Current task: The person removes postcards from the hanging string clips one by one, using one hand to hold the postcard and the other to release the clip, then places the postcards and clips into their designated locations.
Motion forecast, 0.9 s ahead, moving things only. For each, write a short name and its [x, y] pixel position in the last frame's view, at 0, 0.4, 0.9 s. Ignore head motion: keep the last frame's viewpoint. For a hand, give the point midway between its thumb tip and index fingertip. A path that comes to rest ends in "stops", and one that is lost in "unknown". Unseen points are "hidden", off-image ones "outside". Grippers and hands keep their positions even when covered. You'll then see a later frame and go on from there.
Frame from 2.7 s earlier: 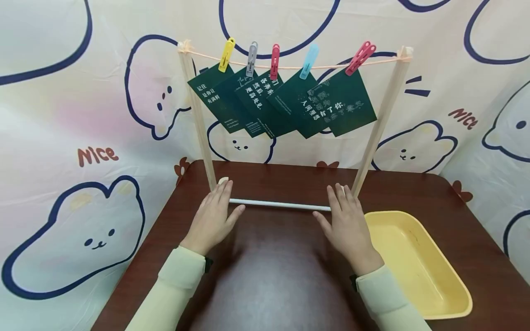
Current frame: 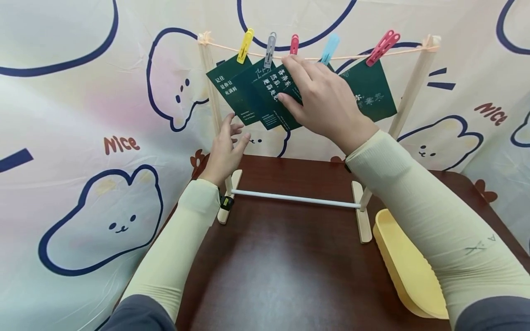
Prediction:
right hand: [275, 78] [266, 59] [254, 41]

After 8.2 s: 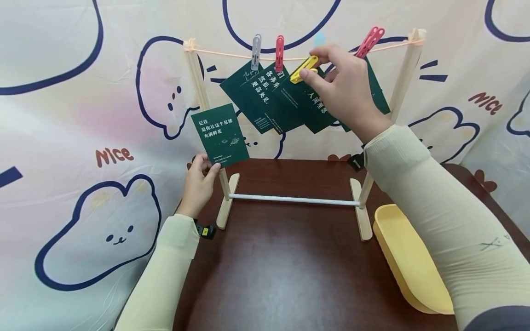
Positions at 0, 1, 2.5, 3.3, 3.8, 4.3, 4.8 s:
green postcard with white text: [220, 135] [228, 160] [236, 192] [239, 205] [243, 209] [243, 214] [244, 218]
yellow clothespin: [304, 69] [328, 103] [359, 147] [372, 164] [383, 174] [396, 184] [401, 193]
left hand: [211, 161] [216, 181] [217, 207] [220, 218] [222, 221] [223, 225] [223, 229]
right hand: [300, 60] [323, 97] [356, 142] [369, 159] [380, 169] [394, 179] [399, 187]

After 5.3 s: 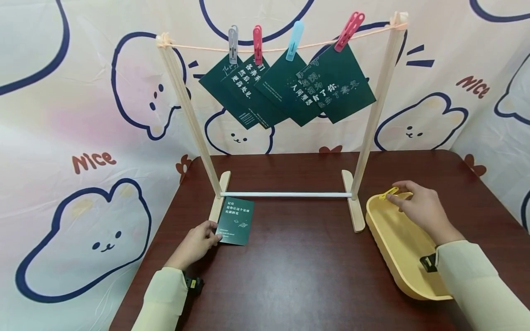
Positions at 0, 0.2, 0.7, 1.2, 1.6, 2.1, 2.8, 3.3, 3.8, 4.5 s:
yellow clothespin: [389, 193] [388, 197] [387, 206] [386, 214] stops
left hand: [214, 231] [215, 231] [216, 231] [217, 233] [216, 233] [215, 233] [215, 232] [217, 223] [219, 214] [219, 204]
right hand: [384, 190] [383, 195] [382, 204] [385, 211] [384, 210] [384, 206] [382, 199] [379, 188] [376, 173] [360, 163]

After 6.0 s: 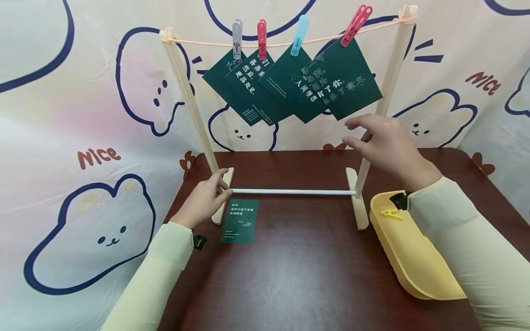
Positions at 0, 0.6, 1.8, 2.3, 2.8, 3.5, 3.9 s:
left hand: [226, 180] [229, 175] [231, 156] [230, 150] [233, 142] [228, 124] [232, 121]
right hand: [338, 133] [317, 125] [281, 100] [269, 93] [252, 83] [237, 66] [233, 57]

